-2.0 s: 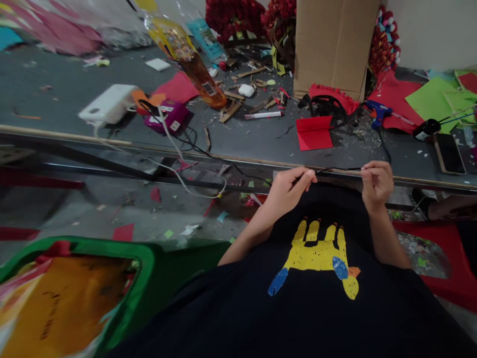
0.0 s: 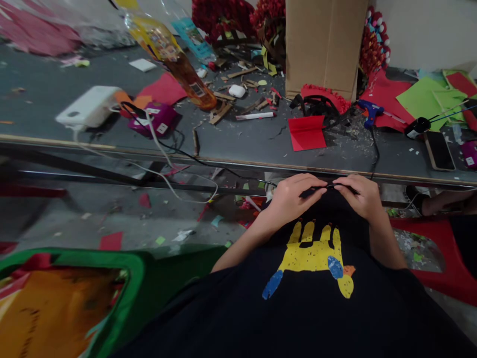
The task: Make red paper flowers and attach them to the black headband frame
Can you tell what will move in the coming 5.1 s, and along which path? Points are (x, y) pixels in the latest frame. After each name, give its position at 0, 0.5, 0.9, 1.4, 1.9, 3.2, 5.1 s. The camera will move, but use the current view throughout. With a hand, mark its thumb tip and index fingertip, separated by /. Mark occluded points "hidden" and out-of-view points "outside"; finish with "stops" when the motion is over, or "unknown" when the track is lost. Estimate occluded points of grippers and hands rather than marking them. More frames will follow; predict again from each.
black glue gun power cord: (330, 184) (328, 185) (327, 181) (326, 174) (304, 142) (300, 171) (314, 158)
left hand: (324, 191)/(326, 186) (325, 188)/(327, 188) (322, 182)/(324, 182) (320, 177)/(323, 177) (279, 147)/(281, 148) (272, 184)/(269, 187) (297, 166)/(298, 175)
right hand: (336, 187)/(330, 185) (335, 190)/(325, 189) (331, 186)/(327, 187) (332, 179)/(326, 176) (381, 164)/(384, 168) (392, 175)/(391, 178) (389, 207)/(387, 210)

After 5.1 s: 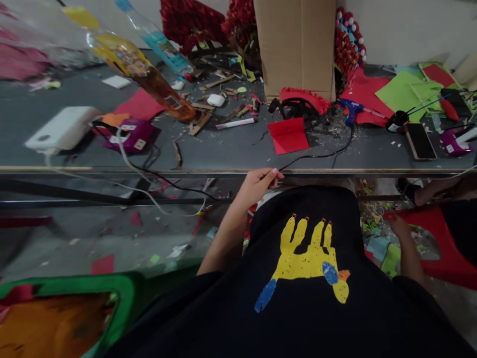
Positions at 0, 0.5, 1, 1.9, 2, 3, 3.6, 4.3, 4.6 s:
black glue gun power cord: (297, 160) (283, 170) (292, 172) (309, 172) (309, 172) (308, 174) (308, 173) (309, 172) (307, 176)
left hand: (279, 170)/(282, 178) (270, 177)/(280, 184) (285, 177)/(290, 195) (301, 175)/(306, 177) (303, 176)/(307, 179) (304, 176)/(307, 180) (303, 177)/(305, 181) (303, 172)/(304, 176) (288, 167)/(290, 176)
right hand: (379, 201)/(378, 205) (265, 233)/(257, 235) (331, 186)/(329, 187) (310, 172)/(309, 169) (310, 172)/(309, 169) (308, 173)/(306, 166) (306, 171)/(304, 170) (310, 170)/(308, 168) (316, 171)/(314, 168)

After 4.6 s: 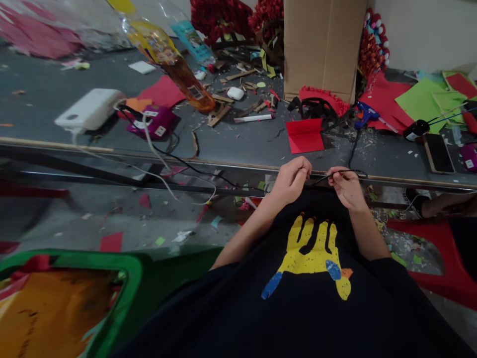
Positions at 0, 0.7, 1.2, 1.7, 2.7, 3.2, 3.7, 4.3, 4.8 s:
left hand: (306, 168)/(307, 178) (324, 177)/(327, 174) (320, 175)/(322, 178) (319, 176)/(320, 181) (325, 179)/(328, 180) (321, 181)/(323, 185) (321, 179)/(323, 181) (323, 172)/(323, 176) (327, 176)/(329, 176)
right hand: (333, 175)/(329, 171) (330, 177)/(331, 172) (336, 178)/(334, 172) (345, 174)/(342, 172) (338, 174)/(338, 175) (334, 175)/(333, 178) (336, 176)/(335, 177) (337, 175)/(335, 174) (333, 176)/(330, 174)

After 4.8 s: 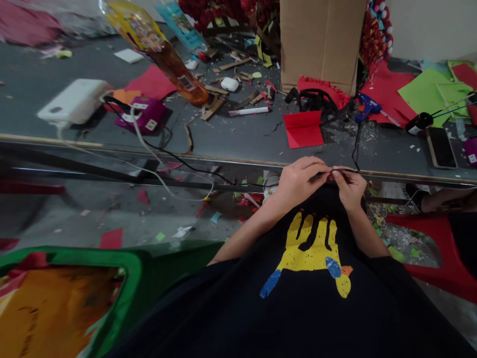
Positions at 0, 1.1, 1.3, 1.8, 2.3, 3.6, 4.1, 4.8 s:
black glue gun power cord: (332, 171) (326, 171) (325, 171) (323, 170) (323, 184) stops
folded red paper sheet: (303, 129) (303, 129) (303, 129) (303, 129) (303, 129) (305, 136) (309, 137) (308, 139)
left hand: (327, 172)/(328, 171) (321, 174)/(323, 177) (319, 175)/(321, 177) (313, 169)/(313, 175) (297, 132)/(291, 112) (303, 142)/(298, 128) stops
right hand: (333, 171)/(330, 170) (325, 173)/(325, 173) (325, 173)/(324, 173) (329, 168)/(327, 168) (294, 195)/(293, 199) (308, 137)/(306, 126) (314, 145)/(317, 133) (330, 146)/(326, 140)

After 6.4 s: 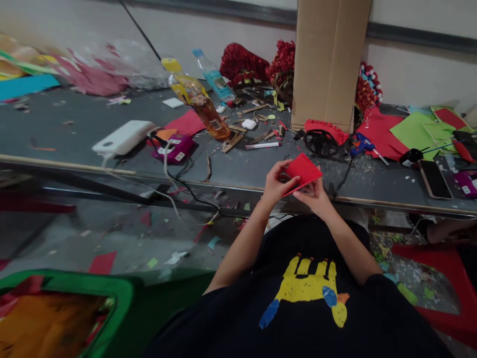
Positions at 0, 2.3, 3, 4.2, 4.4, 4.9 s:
folded red paper sheet: (302, 172) (297, 160) (307, 163) (306, 163) (305, 164) (305, 169)
left hand: (300, 177)/(293, 163) (285, 166)/(286, 174) (298, 183)/(295, 176) (298, 183)/(292, 174) (294, 183)/(290, 168) (288, 165)/(276, 151)
right hand: (294, 193)/(315, 163) (278, 185)/(273, 165) (297, 175)/(297, 169) (297, 175)/(295, 170) (303, 172)/(300, 176) (323, 170)/(317, 173)

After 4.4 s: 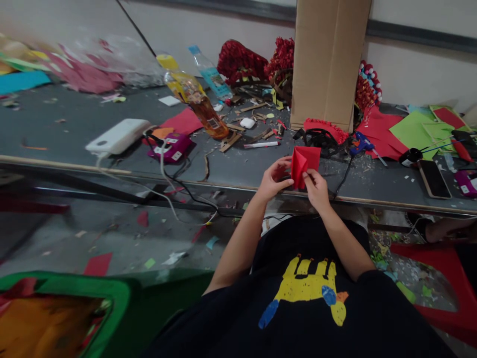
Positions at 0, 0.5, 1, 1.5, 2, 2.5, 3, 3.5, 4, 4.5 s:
folded red paper sheet: (305, 164) (304, 169) (313, 174) (309, 177) (304, 187) (317, 174) (324, 177) (327, 183) (322, 175) (321, 149)
left hand: (294, 183)/(290, 167) (287, 164)/(275, 151) (313, 205)/(304, 159) (268, 155)/(269, 152) unknown
right hand: (303, 172)/(300, 175) (323, 170)/(317, 173) (325, 176)/(319, 180) (354, 169)/(340, 166) (348, 162)/(341, 143) (360, 159)/(356, 153) (367, 171)/(366, 168) (369, 180)/(367, 177) (370, 187)/(371, 171) (383, 171)/(379, 165)

